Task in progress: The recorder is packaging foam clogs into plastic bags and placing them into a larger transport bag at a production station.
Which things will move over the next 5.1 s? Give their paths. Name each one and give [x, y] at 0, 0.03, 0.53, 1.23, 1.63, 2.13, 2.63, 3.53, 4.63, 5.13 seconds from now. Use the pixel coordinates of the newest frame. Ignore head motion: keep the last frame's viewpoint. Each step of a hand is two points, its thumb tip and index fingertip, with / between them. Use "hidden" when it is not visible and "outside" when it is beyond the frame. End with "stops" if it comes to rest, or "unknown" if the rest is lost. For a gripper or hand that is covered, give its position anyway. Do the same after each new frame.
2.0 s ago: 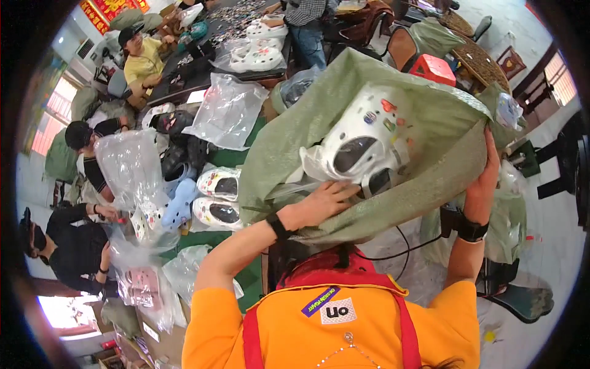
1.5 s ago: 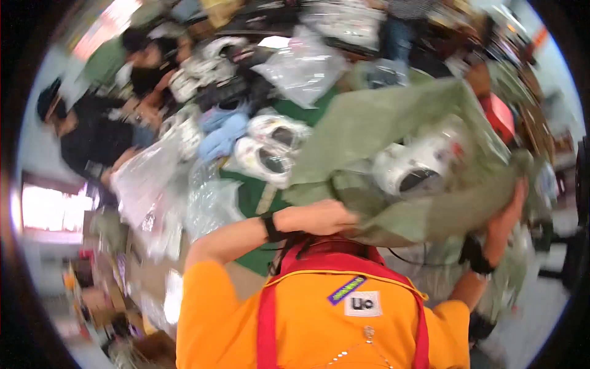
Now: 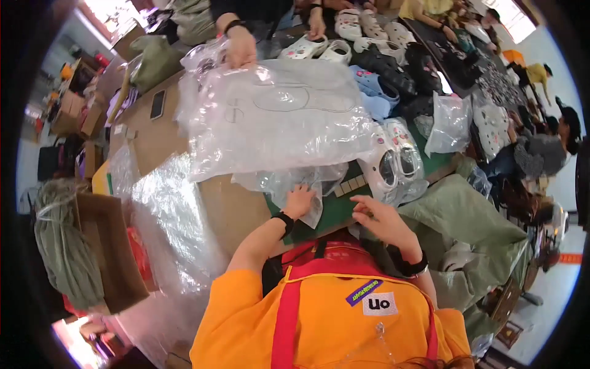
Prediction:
frosted plastic bag with shoe outline: [281, 115] [281, 115] [311, 127] [313, 127] [313, 121] [316, 140] [324, 131] [257, 67] [227, 188] [227, 195]
black clog with charms: [392, 78] [392, 78] [392, 78] [392, 78] [392, 78] [392, 78] [392, 78] [392, 78] [397, 80] [410, 67]
left hand: [309, 202]/[310, 192] [310, 203]/[311, 193] [286, 198]/[281, 183] [283, 168]/[278, 164] [316, 146]/[315, 152] [336, 181]/[336, 156] [292, 133]/[291, 131] [227, 145]/[222, 141] [260, 222]/[255, 215] [261, 225]/[251, 209]
right hand: [357, 219]/[354, 202] [357, 216]/[356, 195] [354, 168]/[358, 152] [377, 184]/[373, 176] [342, 194]/[350, 163] [366, 155]/[362, 145] [366, 98]/[359, 87] [343, 150]/[349, 139] [406, 83]/[411, 101] [413, 74]/[425, 84]

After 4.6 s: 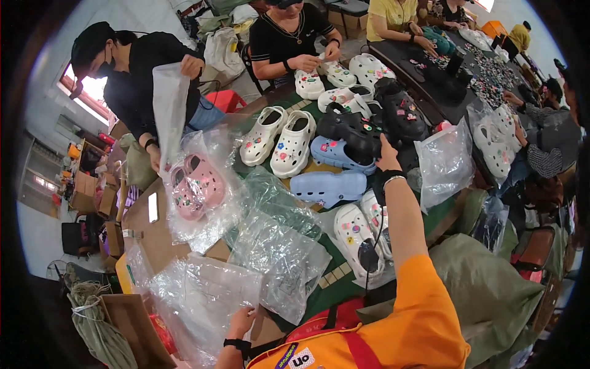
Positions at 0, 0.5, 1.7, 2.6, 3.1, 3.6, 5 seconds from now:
frosted plastic bag with shoe outline: [217, 295] [221, 297] [204, 307] stops
clear plastic bag: [281, 263] [281, 263] [281, 263] [281, 263] [294, 285] [309, 270] [271, 261]
black clog with charms: [348, 131] [344, 130] [243, 268] [243, 268] [262, 249] [237, 249] [223, 306]
black clog with charms: [361, 144] [365, 134] [308, 265] [289, 266] [289, 269] [264, 274] [246, 309]
left hand: [255, 314]/[251, 308] [260, 314]/[248, 301] [225, 301]/[234, 298] [253, 280]/[246, 283] [288, 272]/[271, 260] [247, 279]/[246, 277] [242, 316]/[229, 314]
right hand: [378, 135]/[391, 151] [377, 131]/[399, 132] [336, 240]/[341, 225] [306, 273]/[317, 253] [311, 274]/[320, 255] [328, 231]/[328, 223] [300, 219]/[293, 217]

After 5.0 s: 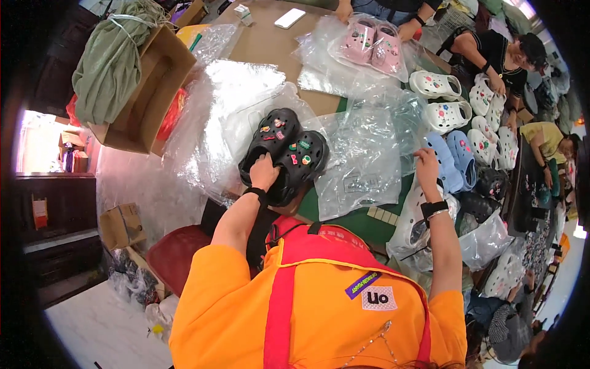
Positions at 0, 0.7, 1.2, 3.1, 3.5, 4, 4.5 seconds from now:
clear plastic bag: [364, 157] [366, 157] [396, 154] [363, 157] [365, 161] [361, 163] [357, 159]
black clog with charms: [269, 143] [273, 125] [344, 142] [339, 131] [349, 131] [354, 136] [350, 132]
black clog with charms: [300, 166] [296, 154] [338, 193] [367, 154] [370, 162] [372, 171] [371, 166]
left hand: [278, 167]/[268, 154] [268, 153]/[266, 152] [314, 175]/[321, 167] [337, 148]/[330, 145] [343, 153]/[334, 146] [312, 179]/[325, 159] [302, 180]/[310, 162]
right hand: [420, 159]/[417, 153] [405, 175]/[399, 172] [408, 182]/[405, 173] [366, 229]/[356, 207] [354, 226]/[355, 198] [350, 218]/[351, 200] [353, 202]/[353, 197]

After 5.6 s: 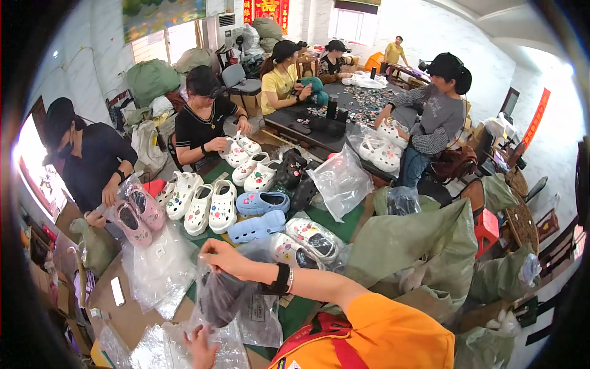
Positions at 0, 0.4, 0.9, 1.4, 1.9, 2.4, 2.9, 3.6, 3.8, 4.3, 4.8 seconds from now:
clear plastic bag: [224, 288] [223, 287] [229, 301] [237, 305] [245, 317] [232, 320] [235, 326] [231, 312] [244, 308] [242, 320] [240, 314]
black clog with charms: [214, 293] [212, 292] [208, 296] [232, 306] [224, 317] [212, 321] [215, 328] [221, 311] [227, 303] [224, 319] [223, 309]
black clog with charms: [230, 293] [230, 283] [237, 292] [247, 298] [259, 316] [247, 321] [253, 329] [246, 316] [259, 320] [257, 329] [257, 321]
left hand: [215, 339]/[210, 332] [206, 319]/[202, 318] [196, 311]/[202, 305] [232, 307]/[219, 290] [250, 311]/[237, 285] [239, 308]/[236, 309] [240, 314]/[234, 311] [212, 312]/[208, 306] [224, 307]/[223, 310] [223, 310]/[221, 309] [215, 312]/[212, 312]
right hand: [201, 260]/[202, 257] [224, 247]/[218, 248] [254, 270]/[252, 272] [261, 277]/[258, 280] [254, 296]/[254, 298] [258, 312]/[247, 305] [238, 316]/[228, 313] [234, 282]/[230, 281] [233, 287]/[230, 293] [232, 315]/[221, 303] [223, 281]/[223, 291]

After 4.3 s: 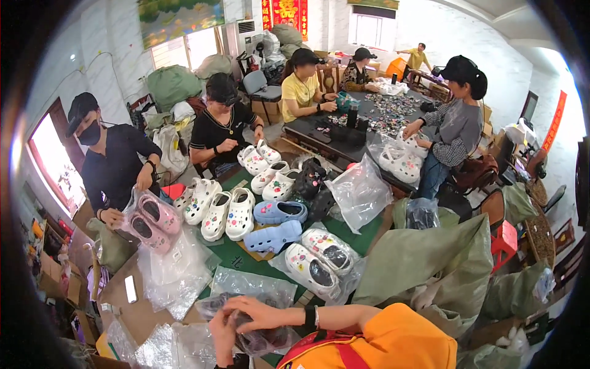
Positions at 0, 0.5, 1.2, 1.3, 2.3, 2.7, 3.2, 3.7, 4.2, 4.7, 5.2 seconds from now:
large green woven sack: [429, 272] [429, 272] [429, 272] [429, 272] [429, 272] [429, 272] [429, 272] [429, 272] [445, 293] [464, 272] [445, 286]
clear plastic bag: [249, 327] [247, 321] [243, 321] [242, 320] [251, 322] [248, 317] [262, 314] [336, 268] [406, 290] [427, 293] [415, 241]
black clog with charms: [230, 325] [231, 315] [229, 312] [229, 312] [246, 316] [244, 313] [264, 307] [365, 251] [433, 268] [445, 268] [430, 239]
black clog with charms: [263, 337] [263, 329] [260, 333] [260, 332] [260, 335] [256, 332] [267, 330] [349, 288] [420, 309] [441, 307] [424, 258]
left hand: [231, 316]/[229, 315] [222, 318]/[220, 317] [212, 309]/[217, 302] [208, 309]/[214, 304] [239, 315]/[230, 300] [228, 313]/[234, 310] [226, 291]/[226, 285] [269, 233]/[260, 214] [405, 237]/[410, 244] [402, 218]/[408, 225] [389, 212]/[393, 222]
right hand: [238, 322]/[229, 309] [233, 289]/[233, 298] [234, 292]/[235, 303] [234, 291]/[235, 301] [236, 301]/[225, 289] [240, 294]/[234, 283] [292, 308]/[291, 294] [452, 306]/[457, 288] [479, 300]/[477, 300] [472, 257]/[471, 238] [483, 245]/[482, 222]

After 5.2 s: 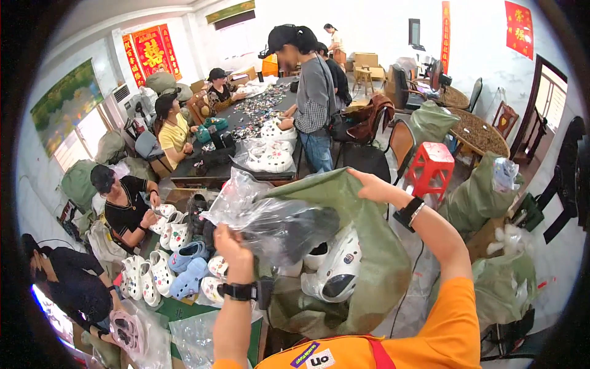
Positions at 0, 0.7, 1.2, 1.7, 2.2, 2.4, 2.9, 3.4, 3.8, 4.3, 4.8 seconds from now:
large green woven sack: [346, 254] [324, 258] [320, 258] [281, 267] [275, 282] [269, 282] [245, 297] outside stops
clear plastic bag: [277, 229] [310, 223] [301, 228] [301, 228] [301, 228] [301, 228] [301, 228] hidden hidden hidden hidden
black clog with charms: [290, 220] [300, 221] [296, 231] [296, 231] [296, 231] [296, 231] [296, 231] hidden hidden hidden hidden
black clog with charms: [290, 242] [324, 222] [312, 226] [312, 226] [312, 226] [312, 226] [312, 226] hidden hidden hidden hidden
left hand: [220, 221]/[227, 227] [315, 214]/[318, 220] [274, 259]/[261, 239] [218, 231]/[221, 234] [246, 241]/[240, 235] [239, 247]/[232, 240] [235, 270]/[222, 254] [223, 297]/[220, 287] [203, 327]/[202, 319] [142, 349]/[137, 345] [95, 345]/[82, 342]
right hand: [363, 194]/[351, 170] [356, 206]/[340, 181] [347, 211]/[334, 190] [337, 207]/[336, 198] [331, 209]/[323, 196] [335, 201]/[324, 186] [319, 196]/[309, 182] unknown

